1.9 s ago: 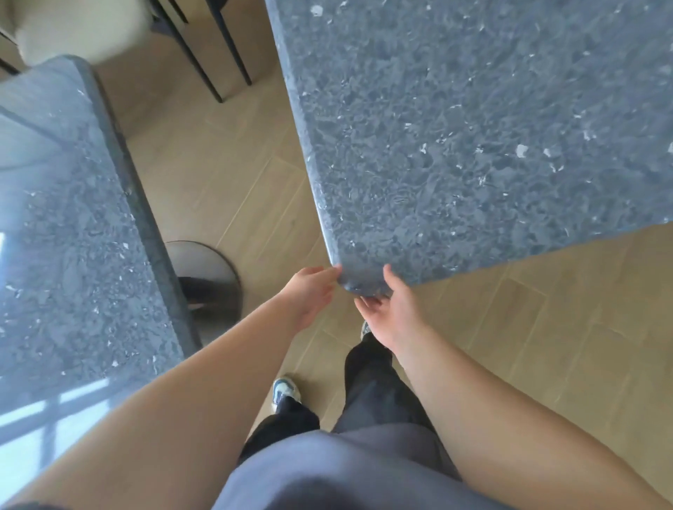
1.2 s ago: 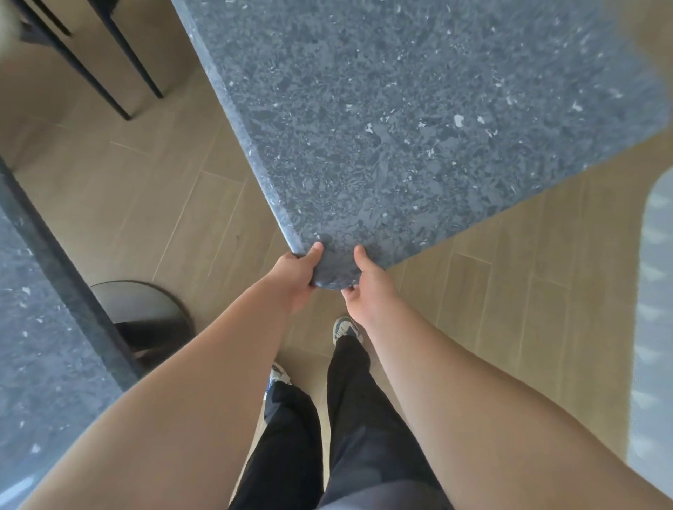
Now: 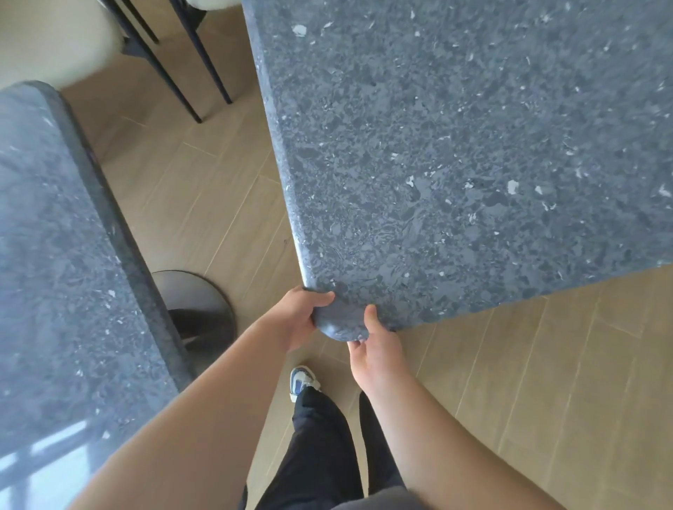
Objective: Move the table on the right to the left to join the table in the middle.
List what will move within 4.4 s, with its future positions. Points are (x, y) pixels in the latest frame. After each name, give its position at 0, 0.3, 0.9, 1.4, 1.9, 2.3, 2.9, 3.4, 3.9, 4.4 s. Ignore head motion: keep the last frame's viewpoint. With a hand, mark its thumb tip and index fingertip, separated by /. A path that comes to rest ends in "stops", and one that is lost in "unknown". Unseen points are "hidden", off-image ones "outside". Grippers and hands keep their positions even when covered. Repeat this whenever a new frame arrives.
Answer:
square gray speckled stone table: (473, 84) (480, 107) (450, 132) (456, 141) (445, 151) (419, 176) (425, 179) (410, 196) (395, 195) (409, 189)
left hand: (336, 298)/(338, 292) (339, 290)/(338, 289) (327, 315)/(325, 315) (320, 326)/(322, 325) (321, 327)/(323, 326) (301, 353)/(302, 352) (283, 362)/(287, 355) (288, 362)/(290, 360) (266, 366)/(271, 366) (267, 369)/(261, 335)
right hand: (363, 308)/(358, 313) (365, 305)/(366, 306) (350, 331)/(354, 328) (350, 341)/(351, 339) (344, 343)/(351, 336) (325, 368)/(327, 363) (319, 377)/(320, 374) (311, 381)/(316, 371) (295, 386)/(297, 380) (297, 388)/(296, 389)

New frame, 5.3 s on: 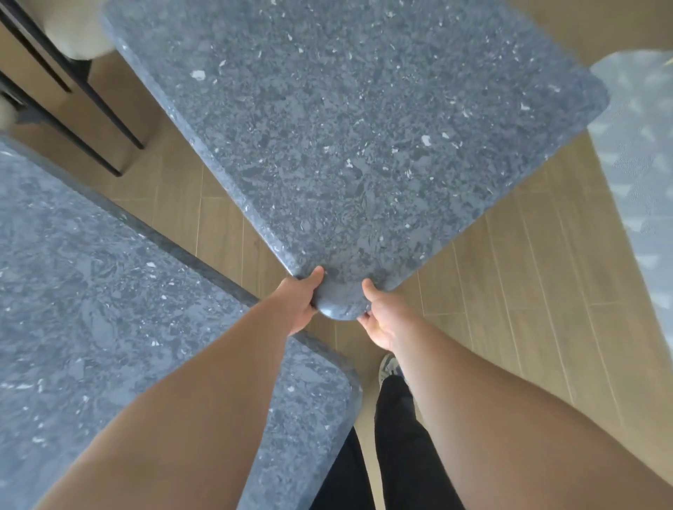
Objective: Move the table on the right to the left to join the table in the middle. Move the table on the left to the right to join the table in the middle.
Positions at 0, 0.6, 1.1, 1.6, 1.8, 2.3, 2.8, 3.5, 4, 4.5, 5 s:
square gray speckled stone table: (357, 79) (390, 64) (292, 108) stops
left hand: (324, 268)/(320, 273) (329, 272)/(299, 269) (606, 114)/(603, 101) outside outside outside outside outside outside outside outside
right hand: (360, 280)/(358, 278) (412, 286)/(399, 287) outside outside outside outside outside outside outside outside outside

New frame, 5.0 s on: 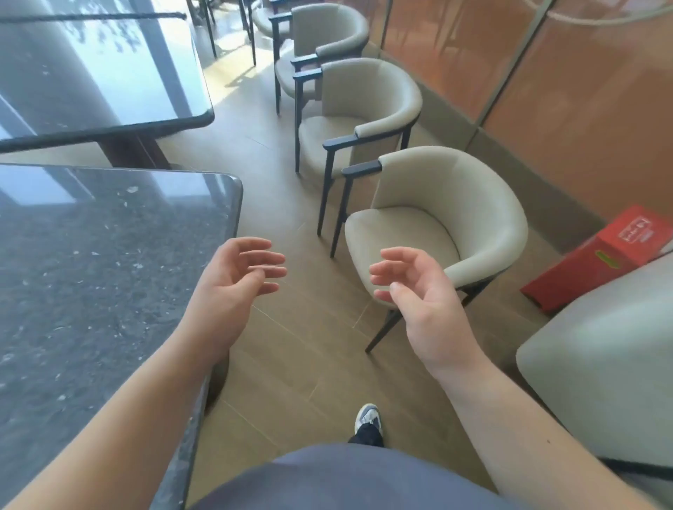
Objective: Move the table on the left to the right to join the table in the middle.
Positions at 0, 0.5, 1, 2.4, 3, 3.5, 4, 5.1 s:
square gray speckled stone table: (68, 294) (68, 294) (68, 294) (68, 294) (76, 284) (66, 262) (47, 241) (48, 226)
left hand: (255, 272)/(268, 249) (257, 199)/(259, 178) (152, 133)/(150, 112) (253, 197)/(249, 195) (222, 194)/(223, 197) (212, 181)/(213, 185) (194, 161)/(197, 165) (191, 196)/(193, 196)
right hand: (397, 286)/(384, 258) (366, 172)/(349, 156) (245, 98)/(228, 86) (229, 167)/(227, 173) (221, 183)/(227, 191) (212, 169)/(218, 176) (191, 150)/(196, 160) (181, 150)/(199, 169)

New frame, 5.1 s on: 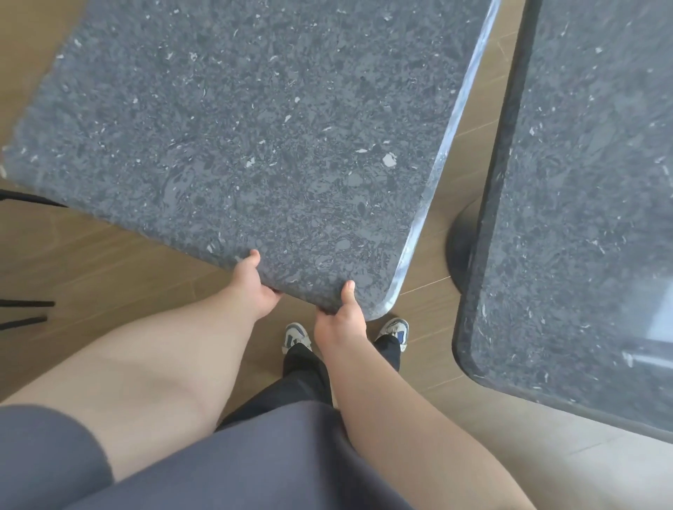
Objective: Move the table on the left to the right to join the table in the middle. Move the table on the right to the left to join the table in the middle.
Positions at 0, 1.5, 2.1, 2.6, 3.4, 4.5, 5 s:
square gray speckled stone table: (279, 79) (296, 77) (289, 73) (303, 68) (337, 56) stops
left hand: (262, 249)/(275, 255) (295, 240)/(308, 247) (306, 240)/(316, 249) (289, 259)/(296, 269) outside outside outside
right hand: (348, 272)/(342, 288) (362, 255)/(351, 270) (372, 255)/(358, 265) (388, 277)/(388, 279) (118, 170)/(112, 151) outside outside

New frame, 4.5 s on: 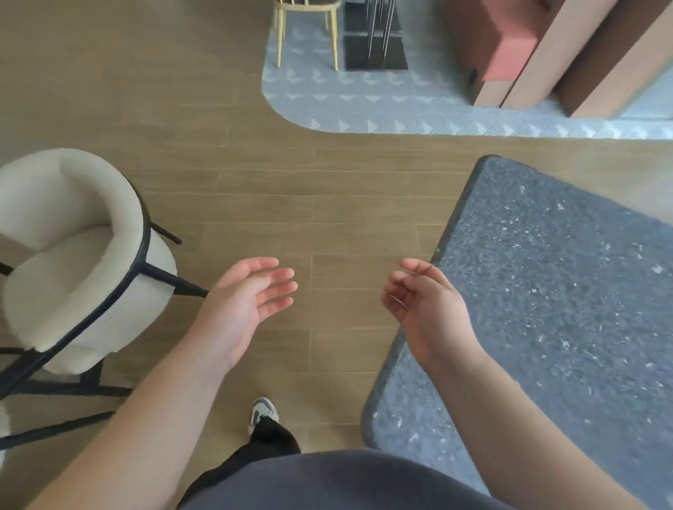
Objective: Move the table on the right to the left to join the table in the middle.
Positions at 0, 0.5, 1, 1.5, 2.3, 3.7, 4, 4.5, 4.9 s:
left hand: (267, 280)/(277, 265) (197, 141)/(211, 128) (336, 28)/(347, 19) outside outside outside outside outside outside
right hand: (399, 279)/(402, 263) (322, 154)/(322, 137) (432, 42)/(436, 26) outside outside outside outside outside outside

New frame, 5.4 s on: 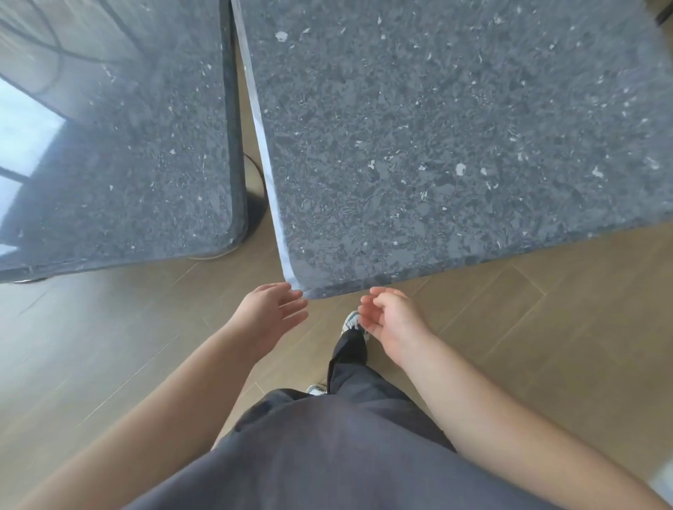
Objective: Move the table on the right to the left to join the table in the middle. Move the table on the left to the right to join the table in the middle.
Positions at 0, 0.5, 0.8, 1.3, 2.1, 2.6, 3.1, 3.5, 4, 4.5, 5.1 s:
square gray speckled stone table: (447, 89) (442, 112) (436, 105) (430, 119) (428, 102) (423, 71) (439, 61) stops
left hand: (291, 295)/(293, 290) (309, 269)/(318, 270) (316, 264)/(324, 265) (314, 266)/(321, 272) (281, 258)/(285, 261) (260, 278)/(270, 275) (208, 312)/(220, 277) unknown
right hand: (376, 307)/(370, 293) (369, 264)/(361, 272) (376, 257)/(367, 259) (383, 251)/(367, 256) (347, 245)/(337, 255) (339, 262)/(339, 272) (382, 281)/(363, 260) unknown

